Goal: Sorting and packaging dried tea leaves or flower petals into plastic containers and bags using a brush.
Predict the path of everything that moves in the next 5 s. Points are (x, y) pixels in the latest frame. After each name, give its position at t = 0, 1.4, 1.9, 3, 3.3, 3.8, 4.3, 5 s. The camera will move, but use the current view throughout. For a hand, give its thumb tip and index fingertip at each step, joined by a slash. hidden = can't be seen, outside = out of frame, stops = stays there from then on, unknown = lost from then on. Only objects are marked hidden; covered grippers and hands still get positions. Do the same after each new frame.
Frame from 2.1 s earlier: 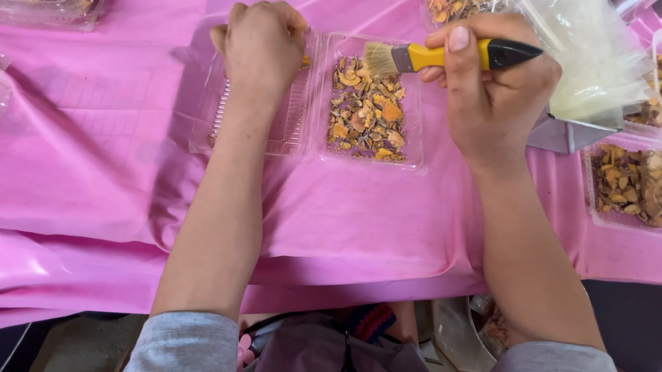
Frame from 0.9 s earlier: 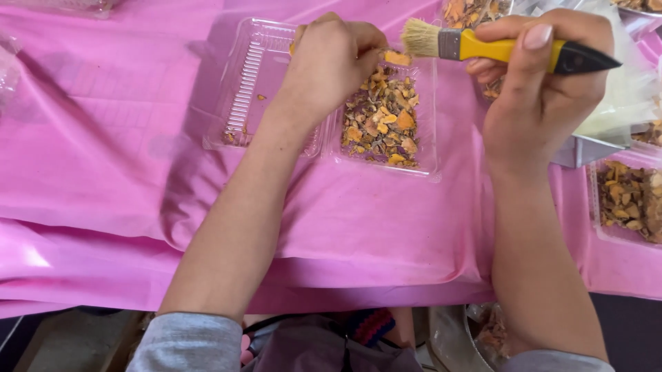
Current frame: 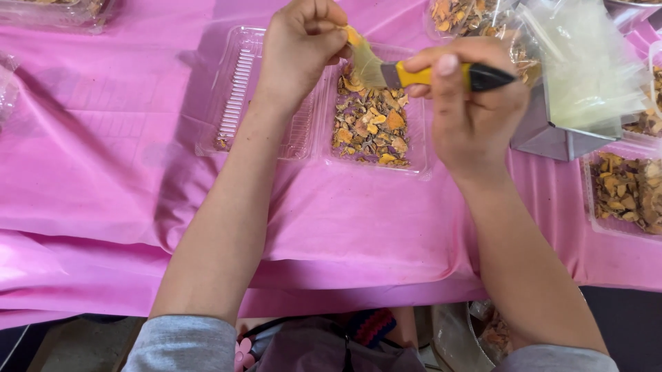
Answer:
yellow and black paintbrush: (424, 74) (420, 74) (432, 75) (444, 56) (443, 46) (461, 38) (407, 77) (407, 80)
round orange dried slice: (395, 121) (364, 40) (351, 22) hidden hidden hidden hidden hidden
small yellow dried slice: hidden hidden hidden hidden hidden (358, 48) (348, 26) (358, 29)
left hand: (344, 38)/(350, 27) (355, 51)/(353, 55) (348, 19)/(357, 32) (337, 90)/(347, 98) (343, 79)/(349, 82) (360, 57)/(355, 76) (328, 33)/(335, 48) (343, 48)/(344, 65)
right hand: (462, 55)/(433, 60) (437, 70)/(425, 66) (479, 54)/(449, 52) (465, 40)/(447, 39) (463, 33)/(448, 35) (499, 56)/(489, 36) (431, 71)/(416, 63) (440, 77)/(431, 68)

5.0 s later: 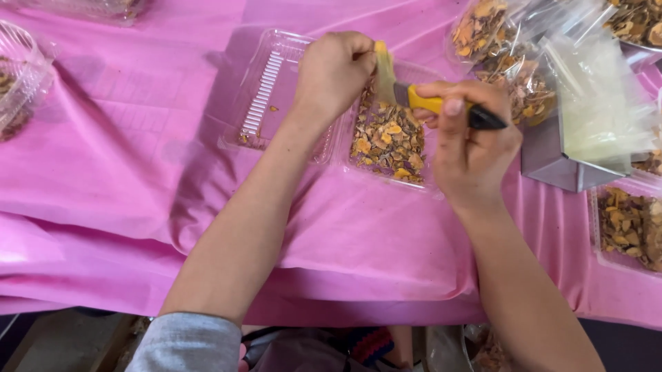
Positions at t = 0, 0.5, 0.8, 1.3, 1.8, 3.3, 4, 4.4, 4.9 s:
yellow and black paintbrush: (432, 101) (467, 84) (471, 83) (475, 81) (498, 78) (453, 96) (474, 87) (481, 89) (467, 87)
tan dried slice: hidden hidden hidden hidden (399, 91) (392, 53) hidden hidden hidden
left hand: (363, 64)/(363, 80) (323, 50)/(323, 58) (361, 69)/(360, 80) (374, 88)/(377, 97) (371, 81)/(386, 98) (387, 53)/(399, 53) (358, 80)/(370, 60) (381, 84)/(379, 101) (396, 50)/(417, 48)
right hand: (467, 102)/(455, 92) (489, 90)/(476, 74) (487, 85)/(476, 72) (491, 80)/(478, 72) (525, 83)/(510, 66) (491, 97)/(478, 85) (502, 90)/(483, 78) (512, 94)/(493, 75) (494, 105)/(481, 86)

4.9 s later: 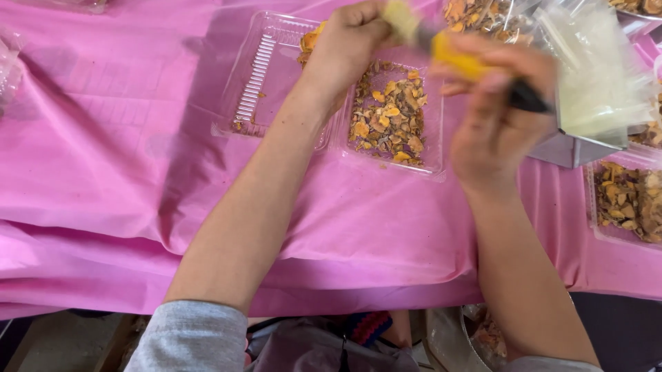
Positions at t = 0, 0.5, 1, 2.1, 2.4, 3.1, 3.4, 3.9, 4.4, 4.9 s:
yellow and black paintbrush: (462, 60) (458, 64) (459, 59) (468, 64) (458, 68) (448, 75) (476, 72) (445, 74) (465, 83) (457, 84)
left hand: (386, 27)/(408, 25) (322, 8)/(311, 21) (371, 97)/(377, 102) (374, 84)/(373, 77) (373, 112)/(376, 119) (368, 52)/(389, 12) (371, 47)/(387, 9) (369, 56)/(395, 13) (374, 59)/(398, 19) (313, 25)/outside
right hand: (492, 78)/(477, 59) (481, 62)/(463, 53) (481, 59)/(464, 52) (495, 66)/(481, 56) (482, 67)/(469, 61) (475, 82)/(464, 66) (507, 82)/(493, 63) (477, 79)/(463, 67) (498, 80)/(473, 68) (489, 74)/(464, 71)

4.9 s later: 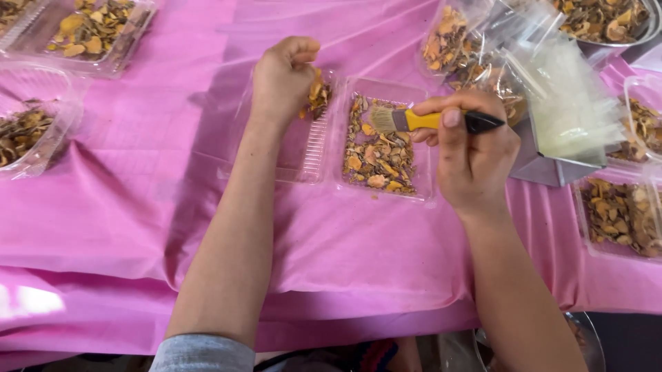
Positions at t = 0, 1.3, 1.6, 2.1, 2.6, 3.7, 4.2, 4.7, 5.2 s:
yellow and black paintbrush: (429, 121) (450, 111) (450, 108) (442, 115) (451, 120) (459, 110) (544, 112) (586, 130) (434, 102)
large orange dried slice: hidden hidden hidden (381, 80) (369, 79) (301, 95) (301, 95) (301, 95) hidden
left hand: (303, 70)/(316, 44) (388, 163)/(366, 158) (372, 137)/(366, 145) (352, 104)/(375, 108) (361, 79)/(374, 91) (352, 159)/(359, 166) (358, 130)/(361, 147) (364, 117)/(373, 128) (374, 84)/(383, 76)
right hand: (454, 113)/(436, 108) (475, 95)/(464, 94) (476, 96)/(463, 94) (464, 112)/(459, 105) (487, 110)/(468, 103) (493, 88)/(481, 87) (581, 97)/(569, 82) outside/(633, 117) (469, 84)/(453, 79)

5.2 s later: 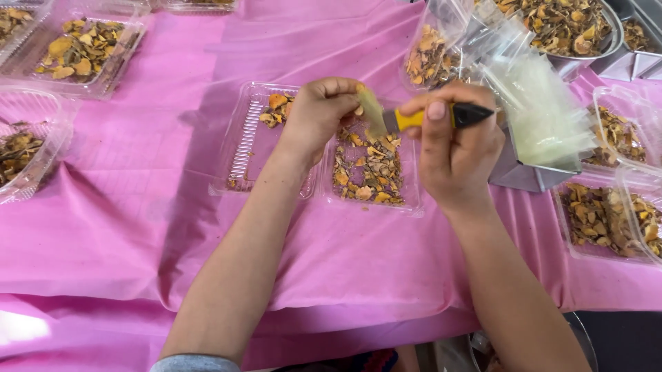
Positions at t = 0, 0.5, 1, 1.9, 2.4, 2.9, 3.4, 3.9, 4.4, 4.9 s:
yellow and black paintbrush: (419, 118) (424, 119) (422, 116) (433, 115) (432, 116) (435, 117) (456, 105) (407, 128) (430, 118) (429, 115)
small orange-brown dried chip: hidden hidden hidden hidden hidden hidden (355, 108) (343, 75) hidden hidden
left hand: (362, 100)/(371, 92) (353, 97)/(363, 89) (360, 99)/(363, 112) (362, 100)/(378, 104) (302, 77)/(311, 72) (336, 150)/(344, 157) (345, 114)/(355, 130) (333, 81)/(348, 90) (352, 150)/(343, 151) (347, 108)/(356, 122)
right hand: (450, 102)/(436, 96) (446, 113)/(437, 101) (442, 120)/(429, 109) (459, 113)/(451, 103) (456, 114)/(445, 103) (459, 110)/(451, 102) (486, 111)/(477, 97) (430, 126)/(409, 116) (450, 113)/(438, 106) (451, 121)/(438, 104)

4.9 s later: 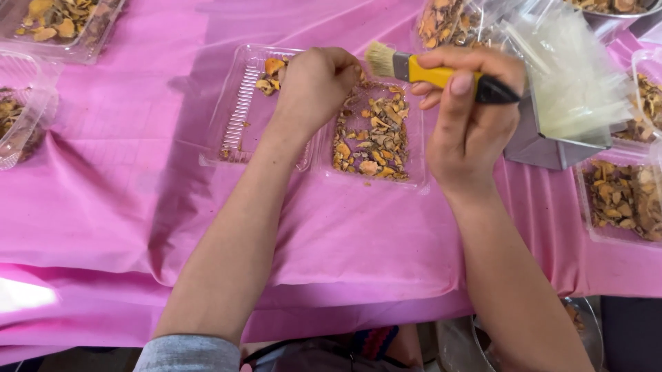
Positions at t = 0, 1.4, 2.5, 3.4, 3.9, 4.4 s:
yellow and black paintbrush: (437, 74) (450, 72) (432, 81) (432, 96) (456, 78) (467, 68)
left hand: (349, 74)/(358, 90) (367, 94)/(362, 110) (300, 56)/(302, 64) (351, 77)/(351, 86) (287, 73)/(304, 51) (368, 83)/(369, 95)
right hand: (462, 80)/(448, 62) (475, 61)/(467, 57) (453, 75)/(446, 66) (463, 76)/(452, 69) (483, 62)/(474, 58) (495, 67)/(489, 56)

